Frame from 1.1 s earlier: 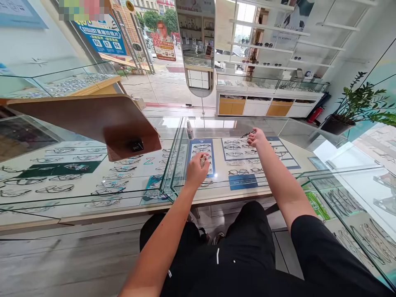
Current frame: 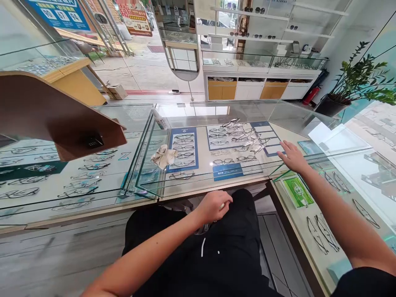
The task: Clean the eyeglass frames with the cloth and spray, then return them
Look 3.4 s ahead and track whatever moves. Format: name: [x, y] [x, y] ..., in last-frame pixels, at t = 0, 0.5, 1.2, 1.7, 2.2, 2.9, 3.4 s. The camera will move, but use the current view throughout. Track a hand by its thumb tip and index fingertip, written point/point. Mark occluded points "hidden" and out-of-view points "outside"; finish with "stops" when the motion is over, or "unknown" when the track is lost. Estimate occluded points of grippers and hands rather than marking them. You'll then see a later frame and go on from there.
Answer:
shallow display counter drawer: [215, 189] [214, 191] [224, 195] [220, 197] stops
thin metal eyeglasses: [256, 146] [256, 146] [256, 146] [256, 146] [256, 143] [263, 142] [264, 141]
left hand: [229, 206]/[231, 204] [208, 190]/[206, 192] [226, 208]/[231, 207] [223, 189]/[233, 176] [220, 187]/[232, 171] [256, 147]/[256, 148] [262, 144]/[261, 146]
right hand: [278, 152]/[279, 143] [277, 150]/[278, 141] [276, 151]/[280, 142] [276, 151]/[279, 142] [268, 146]/[264, 142] [290, 141]/[292, 139] [289, 140]/[292, 138]

